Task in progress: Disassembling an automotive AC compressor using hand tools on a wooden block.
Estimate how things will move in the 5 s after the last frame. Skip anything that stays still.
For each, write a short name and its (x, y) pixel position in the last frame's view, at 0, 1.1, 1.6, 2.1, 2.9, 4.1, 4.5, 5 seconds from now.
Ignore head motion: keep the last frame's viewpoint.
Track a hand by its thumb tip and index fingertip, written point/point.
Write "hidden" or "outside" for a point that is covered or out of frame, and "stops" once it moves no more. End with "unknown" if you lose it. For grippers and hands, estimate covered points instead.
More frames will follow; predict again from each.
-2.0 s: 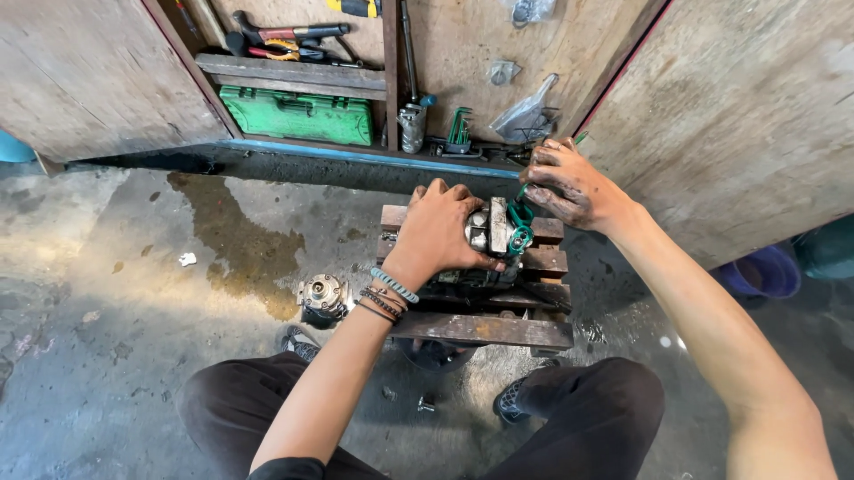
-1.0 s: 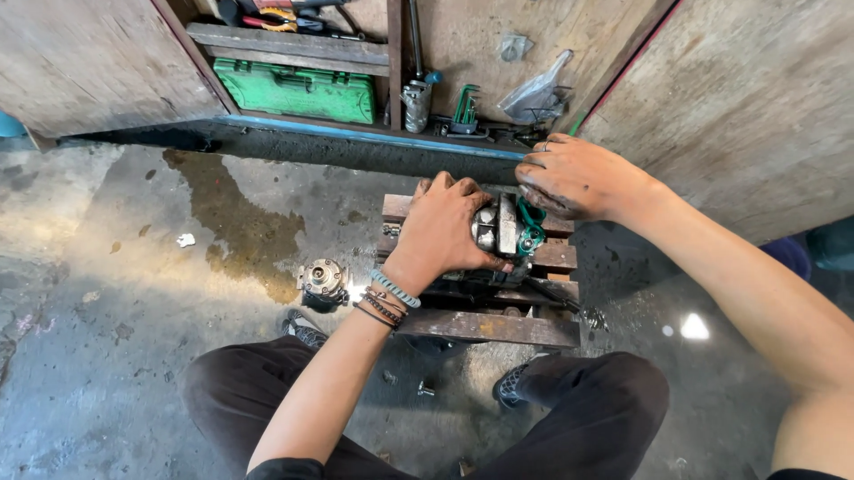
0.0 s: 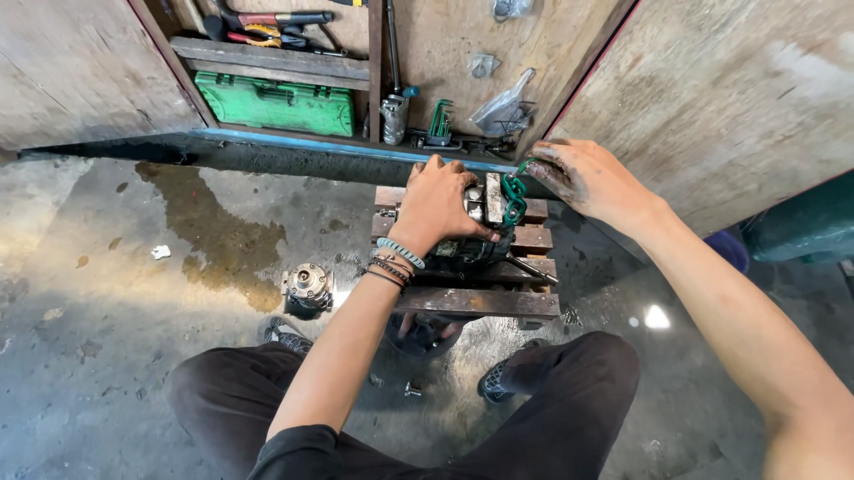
green hex key: (540, 157) (535, 136) (530, 142) (506, 122) (545, 153) (541, 147) (536, 174) (536, 173)
right hand: (532, 164)/(538, 163) (511, 166)/(520, 161) (518, 173)/(513, 163) (492, 168)/(481, 162) (530, 161)/(539, 158) (527, 163)/(518, 158) (522, 171)/(516, 175) (521, 173)/(525, 177)

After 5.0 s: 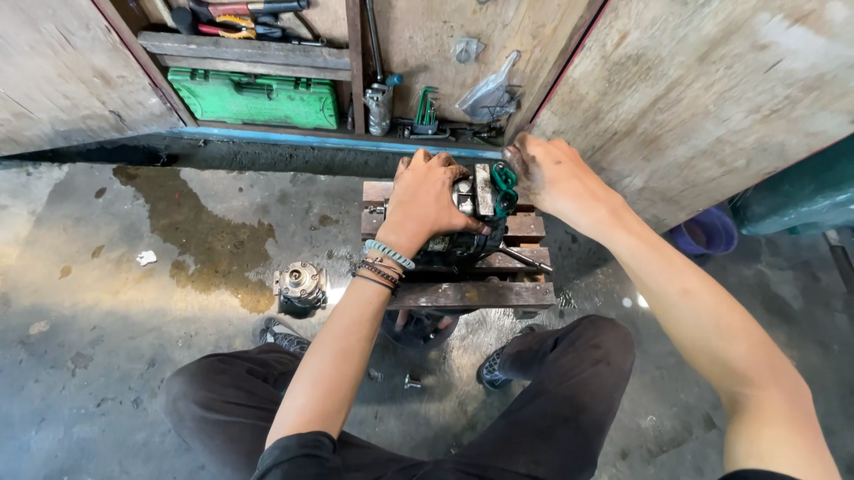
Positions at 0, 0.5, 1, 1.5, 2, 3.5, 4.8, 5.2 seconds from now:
green hex key: (527, 160) (535, 134) (526, 125) (514, 121) (503, 111) (530, 183) (521, 141) (514, 142)
right hand: (512, 161)/(516, 165) (513, 156)/(511, 153) (518, 164)/(509, 156) (504, 161)/(494, 159) (494, 161)/(490, 160) (519, 187)/(541, 187) (517, 143)/(517, 145) (508, 149)/(519, 150)

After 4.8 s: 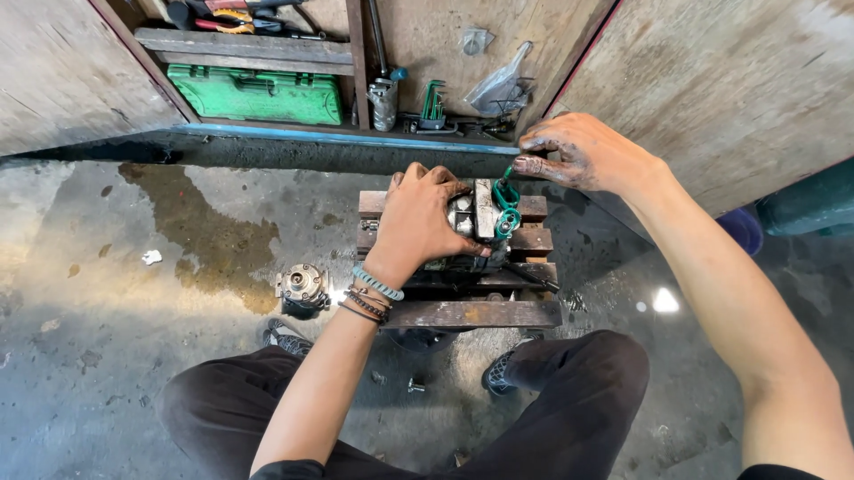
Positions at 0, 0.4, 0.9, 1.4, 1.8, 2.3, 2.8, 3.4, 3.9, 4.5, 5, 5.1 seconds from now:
green hex key: (526, 151) (518, 152) (535, 190) (538, 172) (542, 152) (544, 142) (525, 142) (513, 143) (532, 170) (536, 158) (567, 188) (564, 185)
right hand: (520, 154)/(521, 154) (510, 161)/(523, 160) (519, 182)/(542, 197) (531, 157)/(544, 176) (539, 155)/(528, 149) (521, 163)/(527, 159) (508, 159)/(508, 164) (509, 169)/(502, 173) (507, 172)/(523, 183) (525, 167)/(530, 165) (531, 208)/(520, 194) (526, 218)/(518, 202)

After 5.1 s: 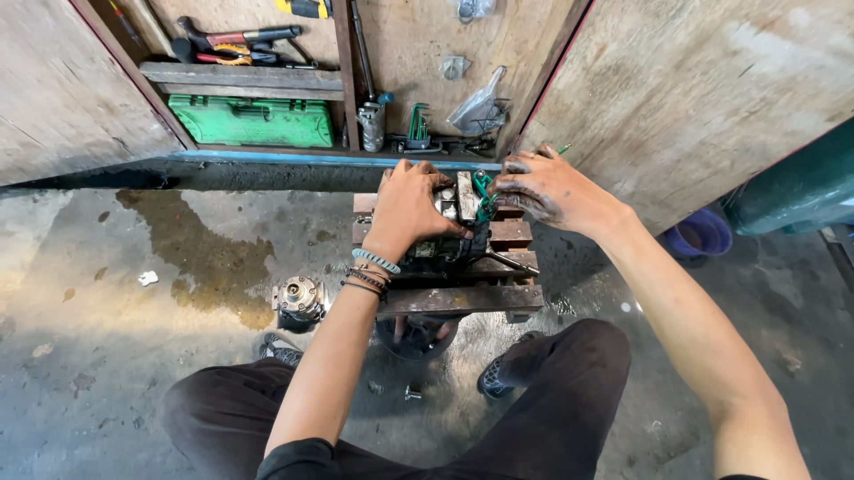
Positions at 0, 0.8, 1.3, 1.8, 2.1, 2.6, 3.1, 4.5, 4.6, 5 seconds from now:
green hex key: (530, 171) (515, 170) (526, 183) (527, 190) (532, 194) (528, 189) (528, 159) (524, 146) (526, 154) (535, 179)
left hand: (463, 235)/(451, 189) (464, 239)/(447, 188) (464, 245)/(450, 190) (462, 245)/(453, 189) (464, 246)/(453, 187) (467, 240)/(450, 186) (471, 239)/(449, 188) (451, 237)/(432, 161) stops
right hand: (500, 201)/(493, 189) (492, 199)/(490, 198) (500, 205)/(505, 204) (496, 207)/(514, 207) (502, 210)/(522, 209) (501, 203)/(516, 198) (511, 164)/(497, 149) (494, 167)/(503, 168) (493, 165)/(503, 171) (485, 171)/(495, 172)

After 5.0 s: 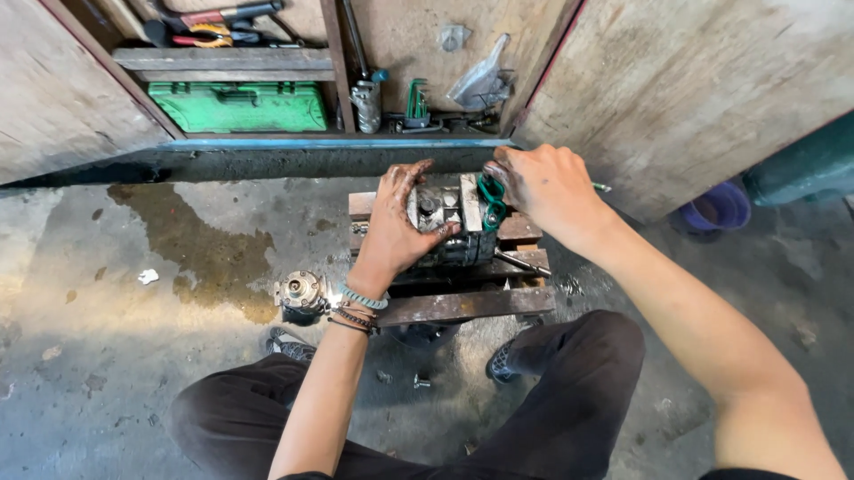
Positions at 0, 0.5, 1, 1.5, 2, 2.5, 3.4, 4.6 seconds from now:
green hex key: (550, 179) (527, 167) (533, 144) (531, 148) (545, 196) (527, 157) (529, 141) (540, 199)
right hand: (495, 170)/(505, 171) (488, 156)/(497, 161) (495, 163)/(496, 157) (492, 172)/(492, 164) (491, 170)/(502, 173) (502, 148)/(508, 145) (498, 171)/(498, 167) (488, 173)/(508, 181)

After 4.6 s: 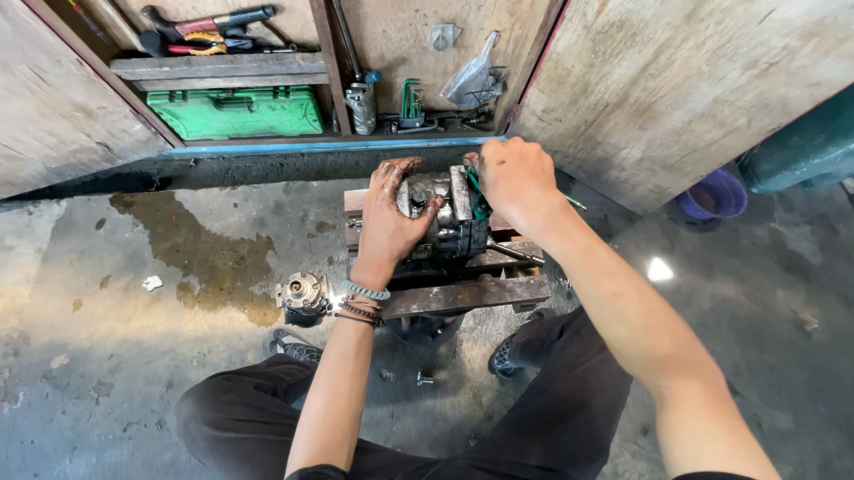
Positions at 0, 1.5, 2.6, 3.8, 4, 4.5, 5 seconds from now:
green hex key: (530, 181) (509, 128) (518, 136) (533, 129) (516, 126) (511, 137) (531, 154)
right hand: (477, 158)/(498, 166) (478, 155)/(483, 156) (481, 161)/(483, 157) (490, 134)/(491, 140) (478, 151)/(481, 145) (485, 155)/(484, 154) (480, 160)/(487, 149)

